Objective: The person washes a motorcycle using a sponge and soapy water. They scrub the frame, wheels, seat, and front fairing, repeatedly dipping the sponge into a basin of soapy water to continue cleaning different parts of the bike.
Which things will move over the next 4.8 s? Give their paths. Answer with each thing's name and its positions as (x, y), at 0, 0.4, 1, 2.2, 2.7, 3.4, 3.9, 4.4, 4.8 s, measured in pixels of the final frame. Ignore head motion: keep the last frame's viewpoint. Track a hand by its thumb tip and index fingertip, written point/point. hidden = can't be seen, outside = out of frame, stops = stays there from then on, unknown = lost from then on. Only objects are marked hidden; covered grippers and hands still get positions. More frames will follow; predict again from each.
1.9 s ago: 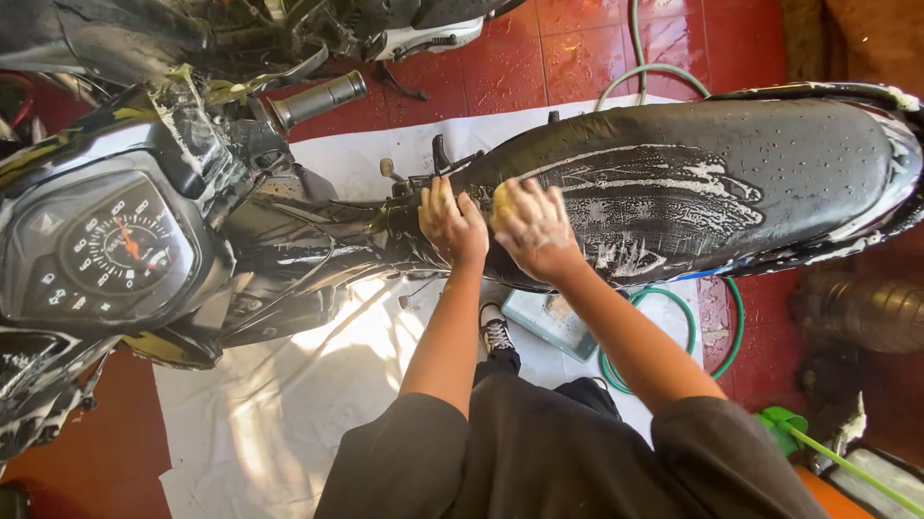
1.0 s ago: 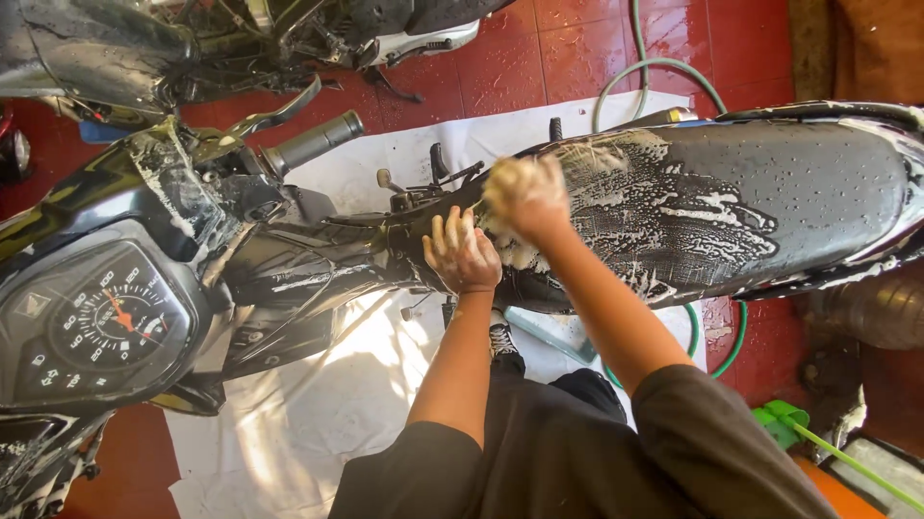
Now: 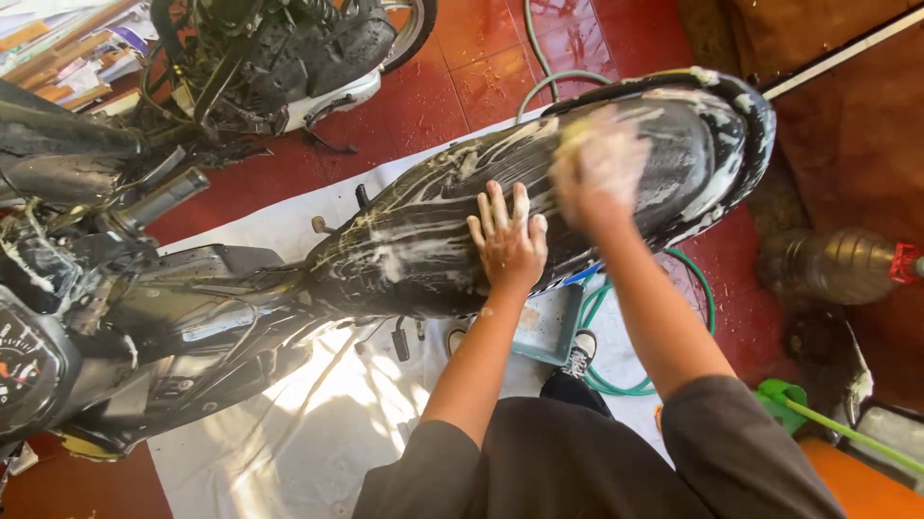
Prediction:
yellow sponge: (585, 141) (618, 119) (572, 143) (643, 123) (681, 128) (493, 279) (475, 275) (404, 223) (379, 217)
left hand: (536, 220)/(513, 185) (535, 216)/(515, 183) (529, 222)/(519, 186) (524, 227)/(513, 189) (525, 225)/(514, 191) (465, 273)/(457, 242) (389, 284)/(356, 263) (321, 301)/(330, 270) (272, 334)/(300, 299)
right hand: (571, 160)/(603, 121) (603, 119)/(619, 109) (571, 145)/(574, 138) (642, 139)/(625, 146) (652, 149)/(666, 139) (495, 277)/(488, 258) (467, 279)/(458, 267) (388, 243)/(385, 226) (371, 233)/(385, 207)

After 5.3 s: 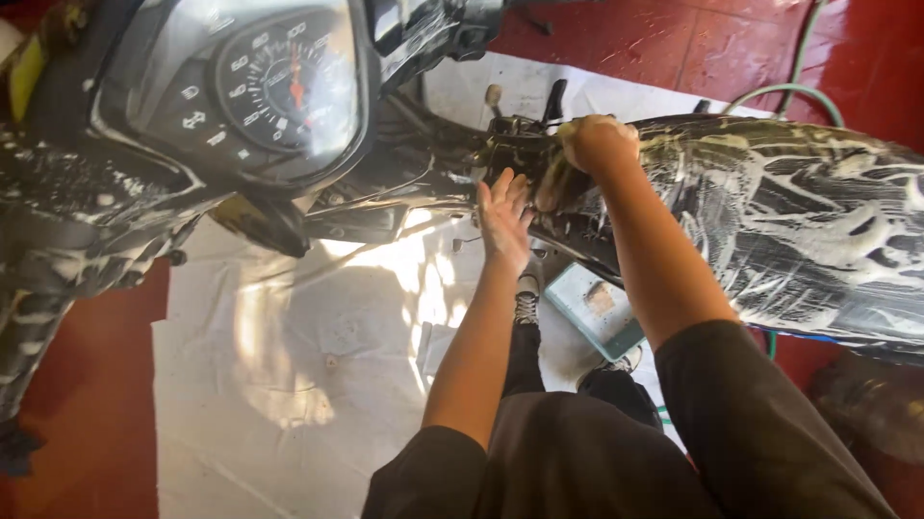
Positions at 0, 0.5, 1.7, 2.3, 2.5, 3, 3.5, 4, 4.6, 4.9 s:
yellow sponge: (577, 138) (583, 196) (741, 274) (882, 269) (820, 277) (852, 236) (717, 152) (698, 100) (846, 174) (831, 250)
left hand: (472, 180)/(504, 164) (508, 187)/(527, 178) (684, 261)/(665, 274) (765, 227)/(775, 183) (791, 202)/(799, 152) (715, 201)/(732, 160) (637, 162)/(637, 119) (604, 139)/(603, 123) (606, 127)/(611, 110) (616, 137)/(624, 110)
right hand: (572, 149)/(590, 131) (569, 219)/(561, 194) (734, 287)/(740, 269) (834, 262)/(876, 251) (786, 268)/(830, 256) (820, 244)/(836, 223) (694, 157)/(710, 121) (679, 102)/(694, 97) (791, 188)/(813, 169) (796, 257)/(815, 244)

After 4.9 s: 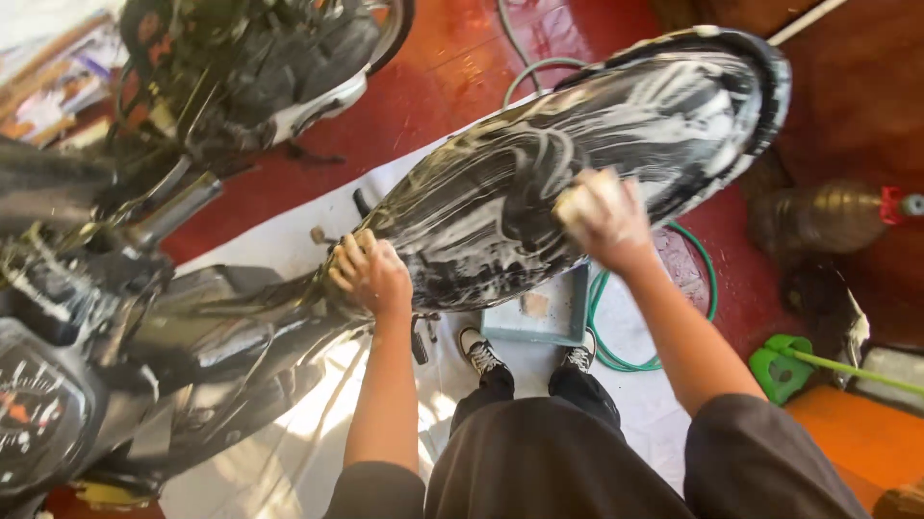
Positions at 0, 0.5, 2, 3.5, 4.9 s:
yellow sponge: (580, 202) (694, 161) (680, 33) (641, 262) (491, 305)
left hand: (386, 238)/(371, 223) (607, 218)/(599, 178) (660, 115)/(618, 73) (630, 271)/(631, 240) (483, 302)/(476, 293)
right hand: (565, 222)/(567, 206) (676, 177)/(672, 153) (661, 17)/(685, 35) (653, 248)/(649, 235) (505, 300)/(500, 293)

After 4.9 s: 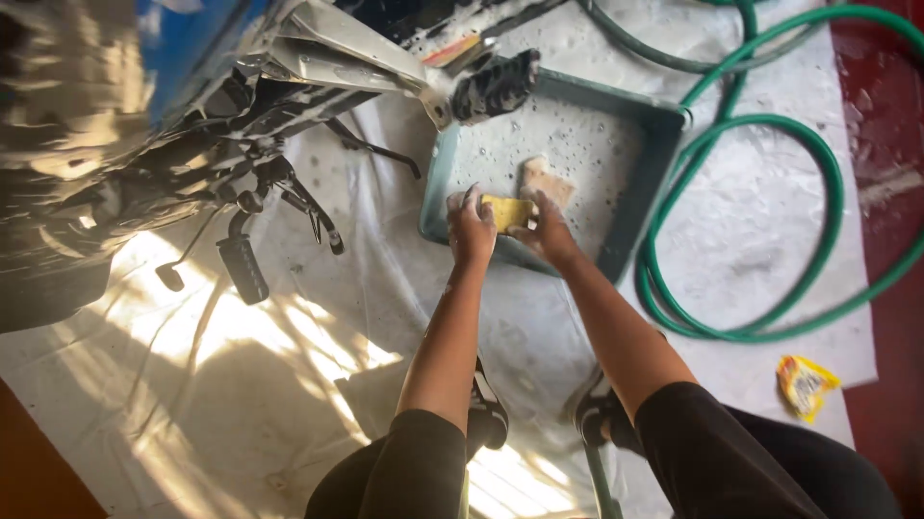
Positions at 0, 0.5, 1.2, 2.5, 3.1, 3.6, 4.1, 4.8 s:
yellow sponge: (507, 213) (505, 187) (506, 221) hidden hidden hidden hidden hidden
left hand: (491, 208)/(481, 191) (482, 228)/(475, 221) (460, 228)/(463, 223) outside unknown
right hand: (532, 202)/(527, 191) (507, 219)/(507, 197) (509, 246)/(516, 233) unknown

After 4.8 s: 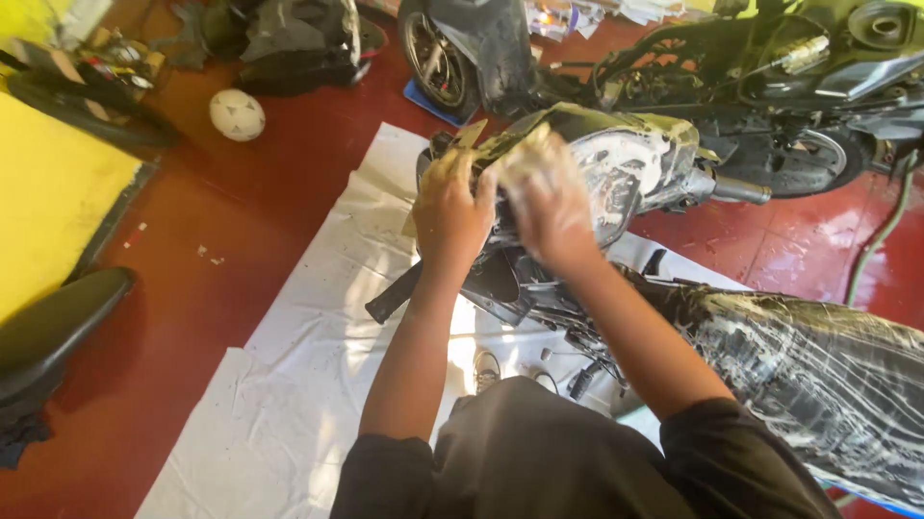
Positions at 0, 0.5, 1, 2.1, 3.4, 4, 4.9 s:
yellow sponge: (528, 156) (577, 152) (572, 186) (501, 259) (513, 274) (507, 256) (511, 226)
motorcycle handlebar with speedometer: (585, 185) (571, 183) (582, 176) (543, 187) (565, 196) (567, 184) (550, 183)
left hand: (496, 169)/(469, 156) (478, 173)/(449, 146) (492, 194)/(471, 151) (474, 268)/(455, 232) (490, 265)/(440, 237) (467, 284)/(469, 235) (458, 264)/(470, 212)
right hand: (517, 180)/(521, 155) (559, 175)/(567, 163) (557, 194)/(565, 194) (536, 271)/(513, 266) (521, 278)/(532, 282) (497, 285)/(507, 277) (491, 254)/(493, 231)

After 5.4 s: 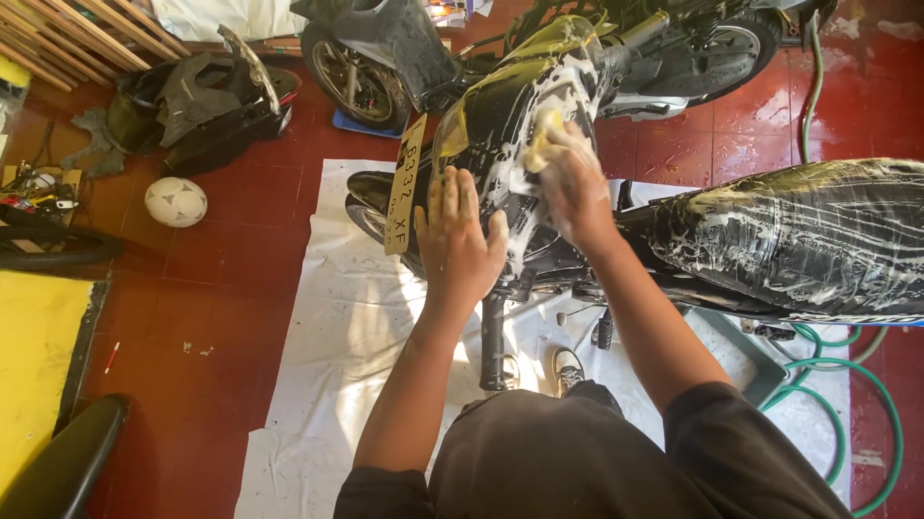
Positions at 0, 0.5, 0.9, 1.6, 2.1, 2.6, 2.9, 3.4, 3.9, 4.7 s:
yellow sponge: (546, 140) (531, 195) (538, 227) (553, 231) (543, 247) (558, 230) (563, 222) (582, 167) (567, 139) (544, 119)
motorcycle handlebar with speedometer: (549, 133) (560, 134) (570, 130) (570, 139) (557, 159) (563, 144) (572, 137) (580, 110) (560, 86) (569, 82)
left hand: (498, 213)/(465, 172) (498, 199)/(461, 168) (512, 223)/(480, 182) (527, 245)/(441, 222) (508, 258)/(439, 232) (504, 254)/(438, 230) (507, 244)/(441, 213) (490, 262)/(482, 198) (499, 194)/(457, 153) (523, 180)/(474, 120)
right hand: (547, 171)/(541, 152) (537, 208)/(530, 195) (529, 244)/(534, 232) (541, 248)/(540, 238) (532, 254)/(536, 246) (542, 249)/(545, 237) (565, 224)/(565, 218) (573, 186)/(569, 182) (556, 162)/(558, 164) (536, 129)/(539, 129)

